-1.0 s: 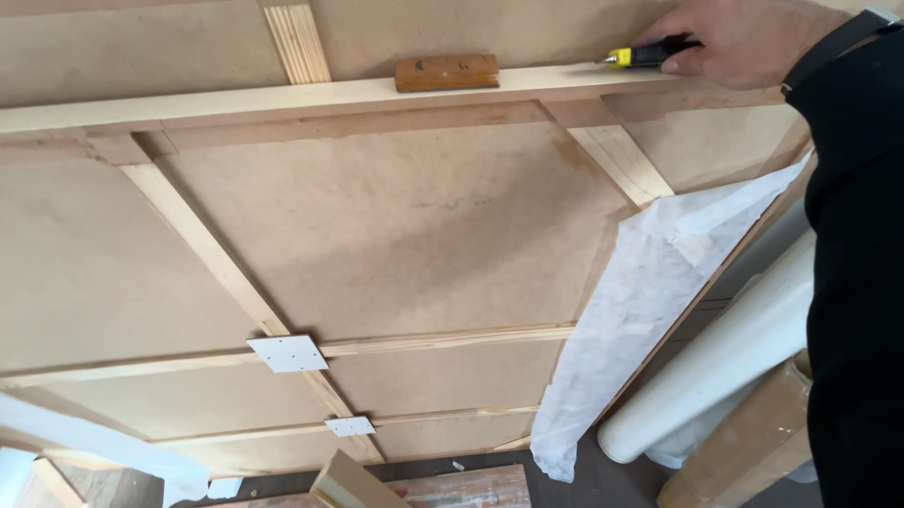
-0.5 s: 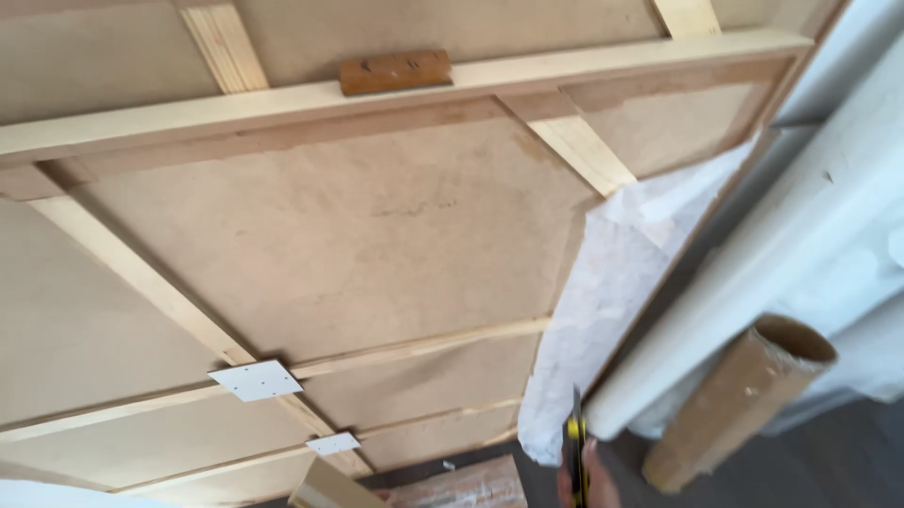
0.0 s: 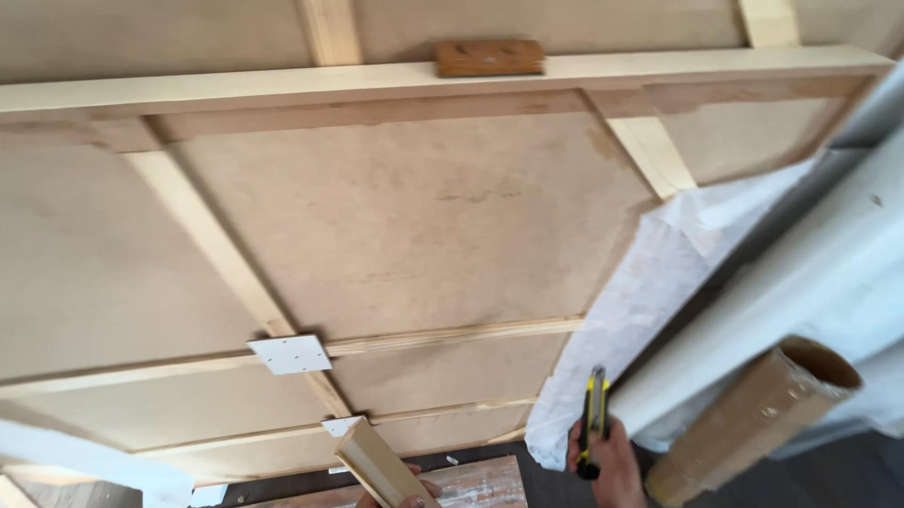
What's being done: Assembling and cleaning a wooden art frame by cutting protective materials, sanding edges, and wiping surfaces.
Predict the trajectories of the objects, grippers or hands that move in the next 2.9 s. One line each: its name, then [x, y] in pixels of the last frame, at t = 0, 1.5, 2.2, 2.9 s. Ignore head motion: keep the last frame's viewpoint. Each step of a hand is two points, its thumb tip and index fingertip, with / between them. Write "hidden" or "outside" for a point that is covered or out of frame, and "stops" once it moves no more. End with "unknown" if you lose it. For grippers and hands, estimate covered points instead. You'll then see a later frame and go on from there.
yellow and black utility knife: [593, 421] [410, 434] [415, 413] [394, 422]
brown sanding block: [489, 58] [448, 39] [400, 437] [401, 457]
short tan wooden slat: [384, 470] [380, 449] [392, 454] [391, 480]
left hand: [417, 495]/[411, 469] [392, 461]/[408, 446] [412, 457]/[409, 435] [390, 463]/[392, 427]
right hand: [593, 434]/[589, 417] [456, 62]/[436, 19] [417, 465]/[402, 432] [580, 408]/[567, 379]

